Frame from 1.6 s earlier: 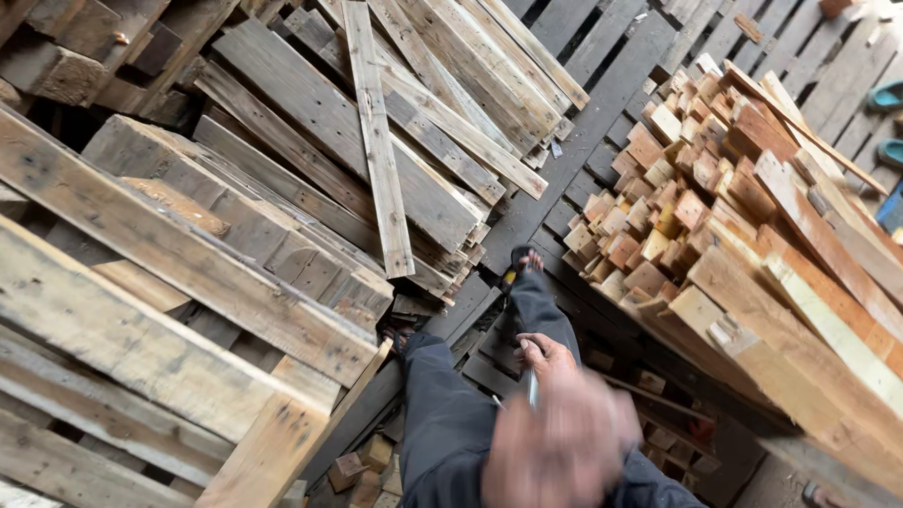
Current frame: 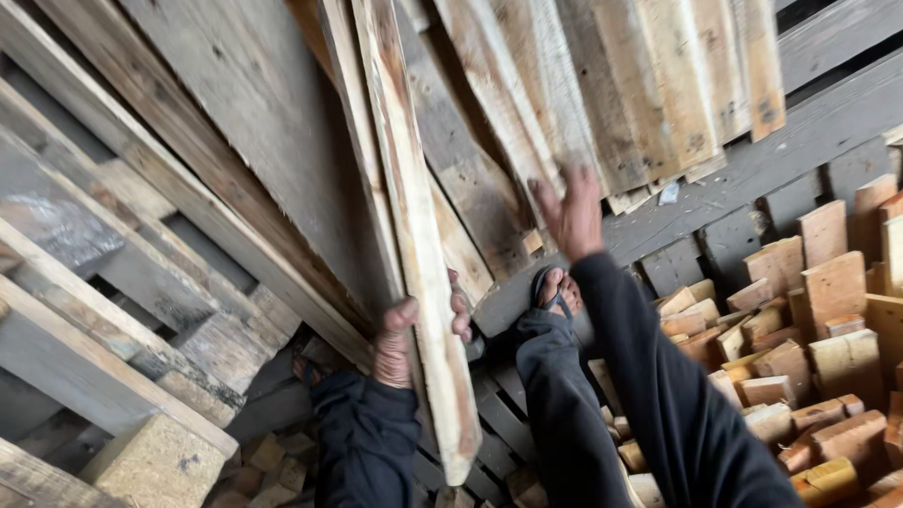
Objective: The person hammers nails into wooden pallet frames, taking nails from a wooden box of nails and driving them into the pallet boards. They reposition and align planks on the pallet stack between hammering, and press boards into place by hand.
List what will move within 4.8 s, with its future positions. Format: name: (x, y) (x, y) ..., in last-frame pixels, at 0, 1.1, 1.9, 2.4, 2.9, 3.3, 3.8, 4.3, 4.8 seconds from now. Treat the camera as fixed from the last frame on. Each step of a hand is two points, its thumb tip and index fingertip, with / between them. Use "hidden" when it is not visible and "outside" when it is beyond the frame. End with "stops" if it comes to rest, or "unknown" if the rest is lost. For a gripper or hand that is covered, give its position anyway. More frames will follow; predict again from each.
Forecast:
pale plank with reddish stain: (501, 99) (489, 117) (491, 102) (554, 158) outside hidden hidden hidden hidden
tan plank with nail holes: (364, 155) (368, 227) (412, 221) (455, 212) outside hidden outside stops
curved golden plank: (420, 240) (401, 239) (438, 233) (405, 151) outside hidden outside outside outside
left hand: (411, 309)/(456, 277) (390, 338)/(413, 300) (441, 352)/(445, 308) outside/(464, 420) outside unknown
right hand: (522, 173)/(548, 148) (489, 251)/(519, 238) (512, 260)/(508, 242) (559, 409)/(564, 355) unknown

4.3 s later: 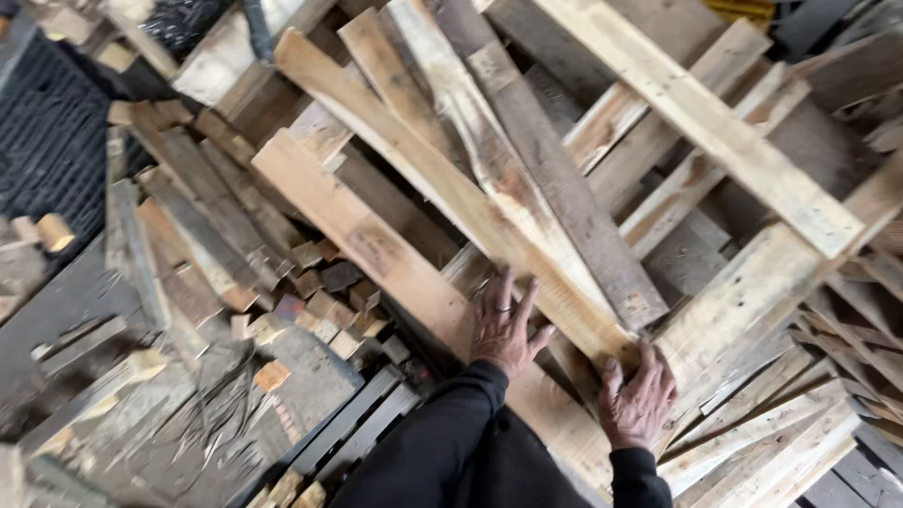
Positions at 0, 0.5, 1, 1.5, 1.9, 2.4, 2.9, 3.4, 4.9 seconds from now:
weathered gray plank: (543, 162) (543, 162) (516, 116) (489, 61) (529, 96) (560, 139) (638, 140) (624, 152) (591, 146)
pale plank with reddish stain: (501, 176) (501, 176) (501, 176) (501, 176) (501, 176) (501, 176) (501, 176) (501, 176) (505, 224)
curved golden plank: (466, 209) (463, 203) (466, 205) (451, 229) stops
left hand: (549, 327)/(533, 275) (548, 326)/(534, 273) (550, 333)/(545, 271) (502, 137)/(502, 151) (483, 130)/(478, 140) (475, 186)/(523, 142) (562, 172)/(579, 149) (632, 294)/(684, 247) (507, 215)/(491, 191)
right hand: (609, 358)/(642, 338) (616, 351)/(642, 334) (635, 292)/(666, 289) (646, 339)/(655, 340) (637, 347)/(645, 359) (617, 355)/(668, 333) (755, 353)/(763, 356) (734, 345)/(741, 346) (571, 315)/(576, 317)

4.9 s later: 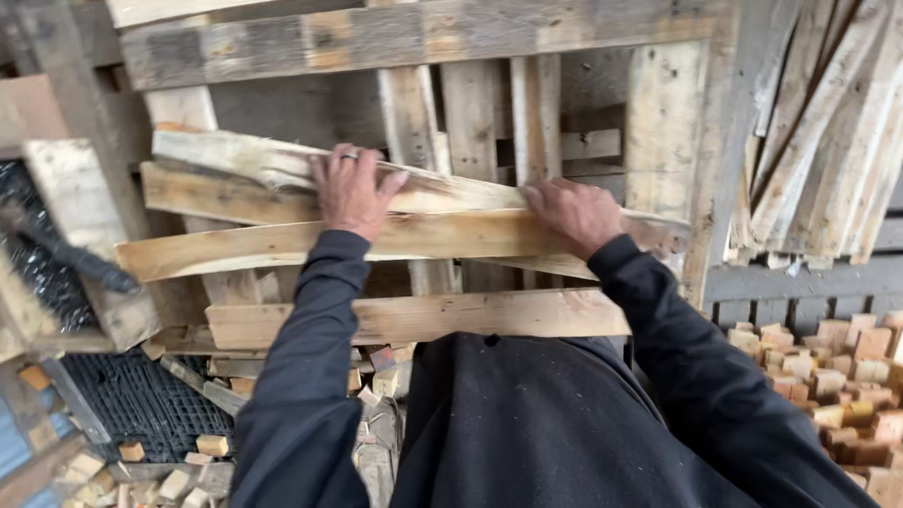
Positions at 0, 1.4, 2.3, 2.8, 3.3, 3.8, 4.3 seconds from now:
pale plank with reddish stain: (409, 189) (420, 127) (419, 120) (435, 123) (415, 125) stops
tan plank with nail holes: (240, 200) (240, 200) (240, 200) (240, 200) (399, 227) (415, 178) (415, 199)
left hand: (407, 175)/(377, 165) (406, 160)/(418, 133) (498, 165)/(502, 109) (494, 180)/(499, 129) (390, 241)/(375, 195) (422, 193)/(400, 158) (454, 228)/(444, 170)
right hand: (535, 201)/(543, 195) (814, 145)/(797, 109) (688, 119)/(691, 107) (686, 134)/(694, 117) (620, 261)/(645, 247) (660, 148)/(682, 138) (677, 178)/(691, 169)

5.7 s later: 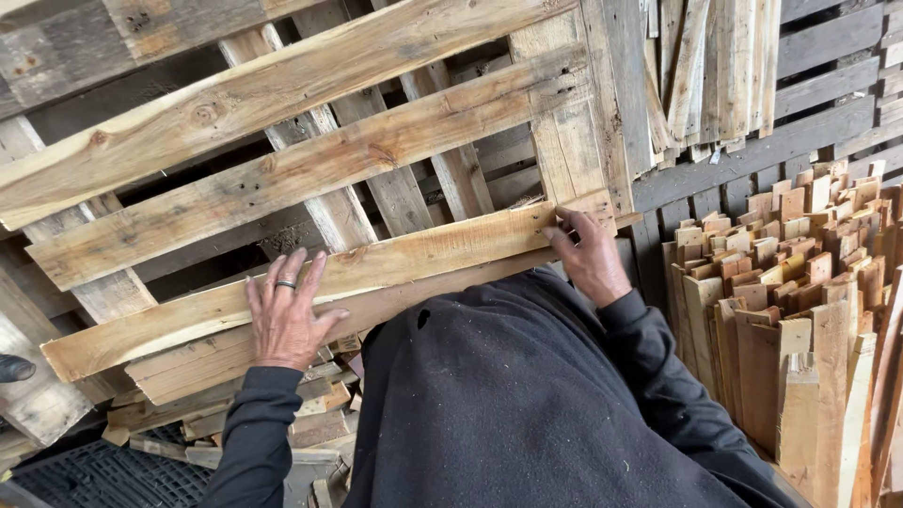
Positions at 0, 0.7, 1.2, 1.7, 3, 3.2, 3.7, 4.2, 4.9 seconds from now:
pale plank with reddish stain: (282, 87) (282, 87) (282, 87) (282, 87) (282, 87) (282, 87) (282, 87) (282, 87) (305, 88)
tan plank with nail holes: (317, 167) (317, 167) (317, 167) (317, 167) (317, 167) (317, 167) (332, 173) (337, 173) (311, 163)
curved golden plank: (317, 285) (347, 226) (348, 231) (347, 231) (348, 243) (344, 249) (246, 208) stops
left hand: (356, 310)/(322, 252) (400, 252)/(354, 197) (369, 257)/(332, 212) (372, 259)/(331, 214) (513, 217)/(504, 159) (510, 220)/(502, 163) (491, 159)/(473, 98) (493, 142)/(472, 81) (479, 88)/(467, 14)
right hand: (553, 228)/(561, 207) (604, 136)/(601, 123) (603, 146)/(598, 141) (600, 154)/(594, 151) (585, 170)/(580, 159) (584, 174)/(581, 161) (568, 114)/(569, 106) (578, 89)/(580, 76) (552, 28)/(553, 30)

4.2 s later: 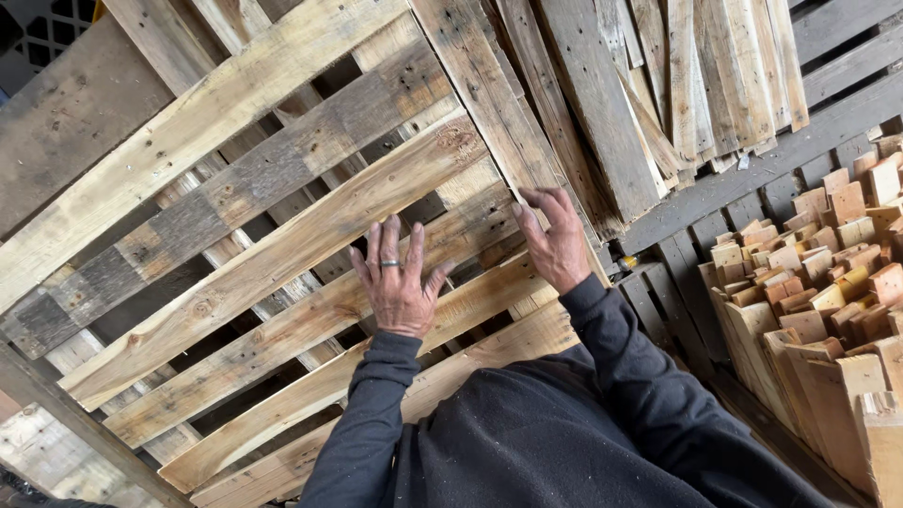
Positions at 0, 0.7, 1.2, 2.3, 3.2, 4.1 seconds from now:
pale plank with reddish stain: (279, 257) (272, 267) (236, 278) outside stops
tan plank with nail holes: (317, 317) (286, 327) stops
left hand: (452, 262)/(417, 219) (430, 214)/(400, 164) (438, 206)/(396, 162) outside outside outside
right hand: (517, 207)/(521, 189) (483, 153)/(488, 150) (479, 148)/(481, 130) outside (95, 501)/outside (85, 498)/(72, 496)

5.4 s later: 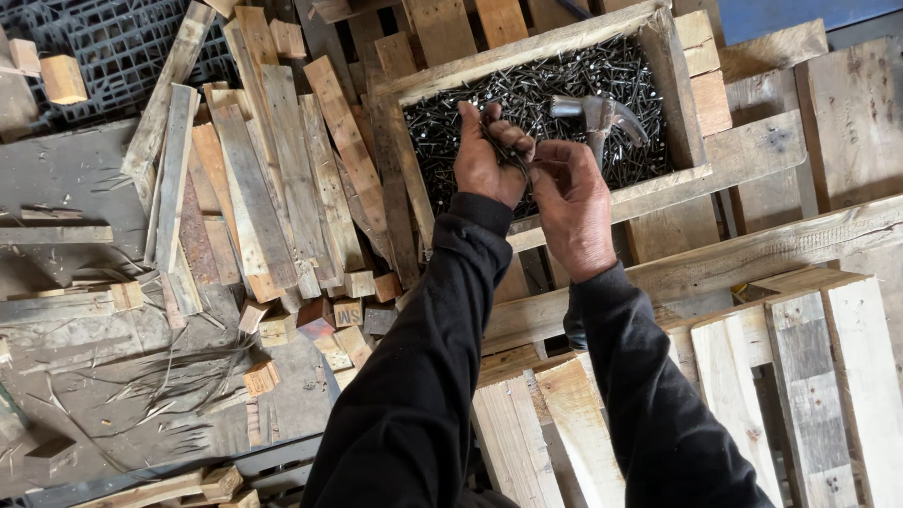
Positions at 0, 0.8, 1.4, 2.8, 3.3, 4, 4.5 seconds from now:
handful of dark nails: (505, 144) (499, 146) (505, 150) (531, 292) (531, 288) (545, 282) (561, 290)
left hand: (459, 101)/(495, 110) (466, 104)/(493, 99) (468, 103)/(498, 98) (501, 249)/(533, 251) (509, 251)/(525, 256) (524, 246)/(537, 240) (556, 258)/(566, 259)
right hand: (531, 170)/(540, 152) (542, 170)/(543, 169) (537, 161)/(539, 161) (607, 277)/(602, 279) (585, 291)/(582, 287) (590, 282)/(592, 274) (586, 279)/(586, 272)

